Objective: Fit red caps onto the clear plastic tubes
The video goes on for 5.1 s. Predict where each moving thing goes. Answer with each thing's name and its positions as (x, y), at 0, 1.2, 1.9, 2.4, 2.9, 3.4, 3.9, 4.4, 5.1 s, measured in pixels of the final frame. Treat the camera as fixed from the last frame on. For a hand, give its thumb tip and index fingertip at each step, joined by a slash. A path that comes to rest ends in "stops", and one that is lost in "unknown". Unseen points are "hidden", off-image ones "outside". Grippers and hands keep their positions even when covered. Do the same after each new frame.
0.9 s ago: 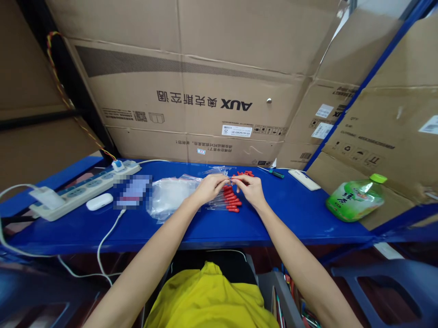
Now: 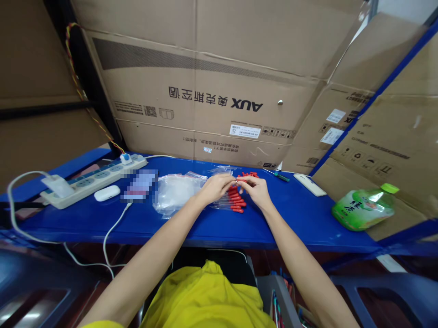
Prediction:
clear plastic tube: (233, 182) (232, 181) (231, 179) (233, 181) (232, 182) (232, 179) (232, 180) (231, 181) (221, 189)
left hand: (235, 183)/(235, 187) (234, 181)/(234, 186) (234, 181)/(234, 182) (234, 181)/(232, 187) (234, 182)/(230, 189) (235, 180)/(234, 182) (234, 180)/(231, 187) (234, 181)/(230, 189) (221, 184)/(222, 186)

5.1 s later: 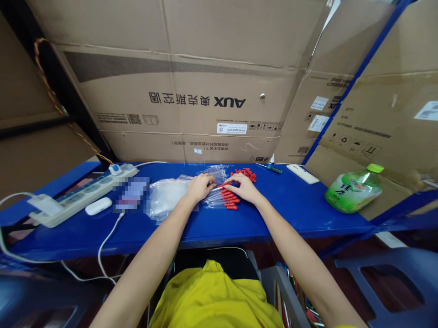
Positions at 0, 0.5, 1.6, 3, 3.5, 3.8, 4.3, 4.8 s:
red cap: hidden hidden hidden (246, 179) (256, 166) (234, 174) (229, 177) (230, 177)
left hand: (215, 184)/(215, 185) (214, 184)/(214, 185) (214, 184)/(215, 184) (221, 177)/(220, 182) (221, 177)/(220, 183) (221, 177)/(220, 183) (224, 180)/(223, 185) (225, 181)/(223, 185)
right hand: (225, 186)/(224, 185) (232, 182)/(230, 180) (230, 179)/(229, 181) (242, 182)/(244, 181) (253, 163)/(255, 166) (234, 175)/(236, 174) (228, 179)/(231, 179) (229, 180)/(232, 179)

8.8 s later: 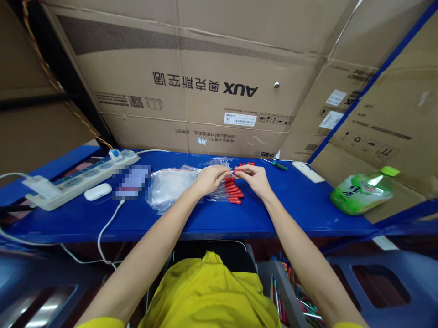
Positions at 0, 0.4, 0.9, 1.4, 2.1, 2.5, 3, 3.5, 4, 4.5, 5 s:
clear plastic tube: (230, 171) (229, 172) (229, 170) (229, 170) (230, 172) (229, 172) (229, 171) (229, 172) (229, 172) (226, 173) (219, 179)
red cap: (237, 169) (236, 170) (236, 170) (237, 171) (238, 171) (238, 170) (238, 170) (239, 170) (238, 171) (233, 172) (230, 176)
left hand: (230, 173)/(231, 177) (231, 174)/(230, 179) (231, 172)/(230, 172) (228, 173)/(225, 178) (229, 175)/(226, 179) (231, 174)/(228, 179) (229, 172)/(227, 178) (229, 173)/(225, 180) (230, 173)/(225, 181) (227, 172)/(225, 176) (217, 174)/(219, 175)

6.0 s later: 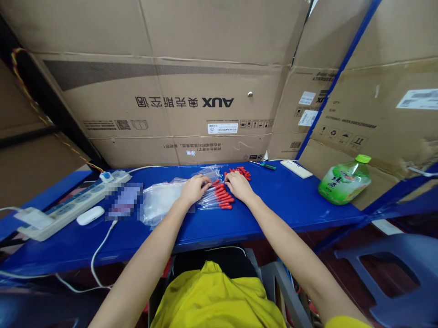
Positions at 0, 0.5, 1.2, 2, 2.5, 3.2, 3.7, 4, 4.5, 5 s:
red cap: hidden hidden (248, 167) (225, 173) (222, 178) (222, 175) stops
left hand: (210, 184)/(211, 184) (210, 181)/(213, 179) (211, 177)/(214, 177) (217, 181)/(216, 183) (217, 179)/(216, 184) (215, 178)/(216, 181) (217, 179)/(218, 183) (217, 180)/(220, 184) (217, 181)/(220, 183) (215, 177)/(218, 180)
right hand: (227, 182)/(225, 183) (232, 171)/(230, 172) (246, 166)/(246, 168) (226, 176)/(222, 172) (222, 182)/(219, 179) (222, 178)/(222, 174) stops

